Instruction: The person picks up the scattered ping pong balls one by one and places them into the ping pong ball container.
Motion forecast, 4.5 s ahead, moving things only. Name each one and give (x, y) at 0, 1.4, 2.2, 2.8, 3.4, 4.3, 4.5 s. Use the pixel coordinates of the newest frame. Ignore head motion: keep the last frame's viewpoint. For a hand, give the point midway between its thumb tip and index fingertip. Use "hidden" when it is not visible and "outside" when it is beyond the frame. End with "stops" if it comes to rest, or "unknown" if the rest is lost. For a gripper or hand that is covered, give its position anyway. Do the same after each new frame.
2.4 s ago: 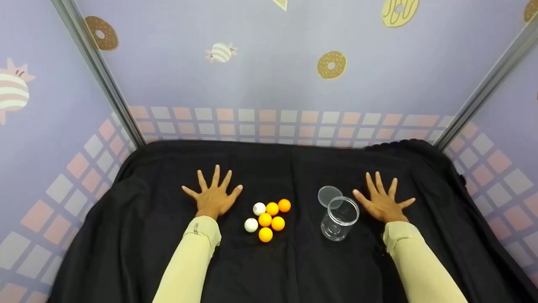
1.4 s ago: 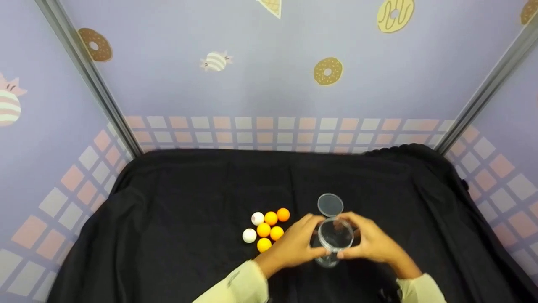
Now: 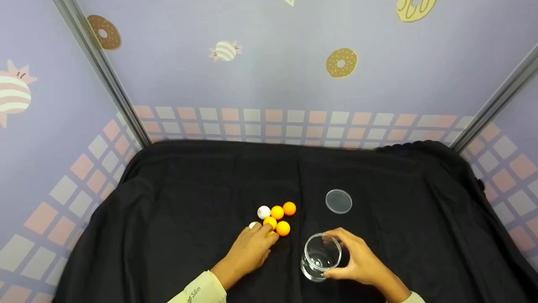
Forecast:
left hand: (269, 240) (326, 250) unknown

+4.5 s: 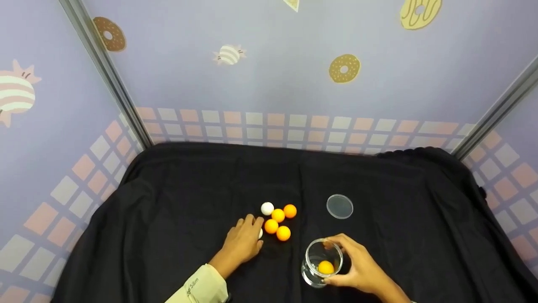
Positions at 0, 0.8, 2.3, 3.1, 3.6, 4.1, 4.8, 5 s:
white ping pong ball: (260, 233) (259, 233) (290, 239) (317, 255) stops
left hand: (259, 228) (257, 229) (288, 234) (318, 252) stops

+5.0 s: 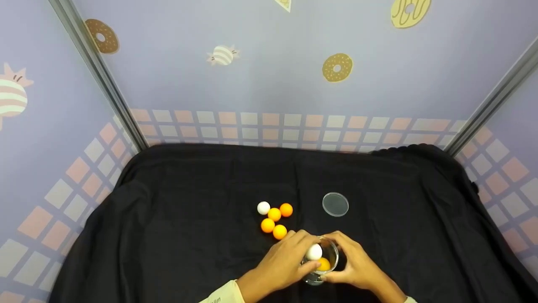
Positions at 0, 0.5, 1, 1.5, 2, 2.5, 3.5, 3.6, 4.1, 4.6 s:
white ping pong ball: (314, 252) (309, 262) stops
orange ping pong ball: (279, 231) (279, 231) (279, 231) (283, 236) (286, 240) (286, 240) (307, 237) (312, 242) (319, 252) (319, 252)
left hand: (316, 249) (317, 249) (313, 239) (290, 226) (284, 235) (284, 238) (310, 232) (315, 237) (322, 249) (322, 249)

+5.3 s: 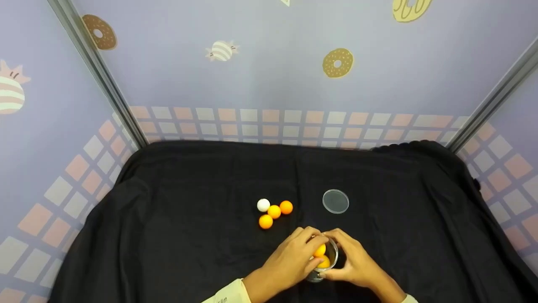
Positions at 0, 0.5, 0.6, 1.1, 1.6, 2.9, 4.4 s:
orange ping pong ball: (266, 221) (266, 221) (266, 221) (266, 221) (266, 221) (271, 226) (312, 242)
left hand: (322, 246) (322, 246) (322, 246) (317, 237) (294, 216) (270, 223) (317, 238)

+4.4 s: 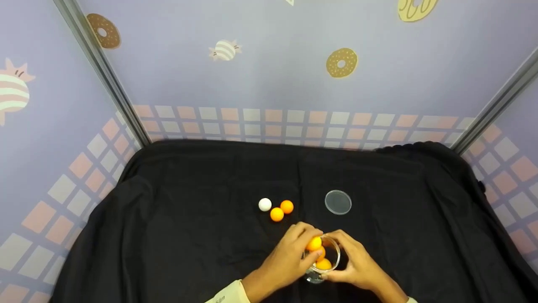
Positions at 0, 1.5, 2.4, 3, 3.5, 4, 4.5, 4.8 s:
orange ping pong ball: (314, 243) (318, 249) (319, 249) (317, 268) stops
left hand: (319, 239) (323, 245) (324, 245) (324, 247) (324, 245) (311, 218) (297, 206) (291, 205)

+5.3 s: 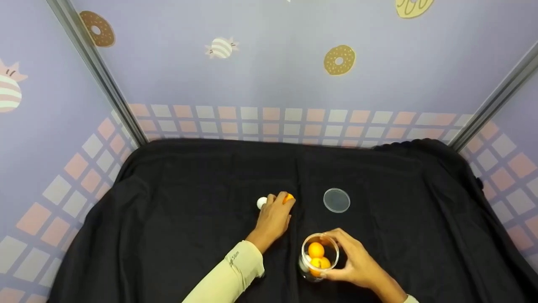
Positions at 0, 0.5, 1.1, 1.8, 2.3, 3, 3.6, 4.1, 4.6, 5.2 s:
orange ping pong ball: hidden hidden hidden hidden (300, 211) (315, 231) (316, 249) stops
left hand: (289, 203) (283, 204) (283, 203) (292, 203) (302, 209) (318, 231) (320, 249) stops

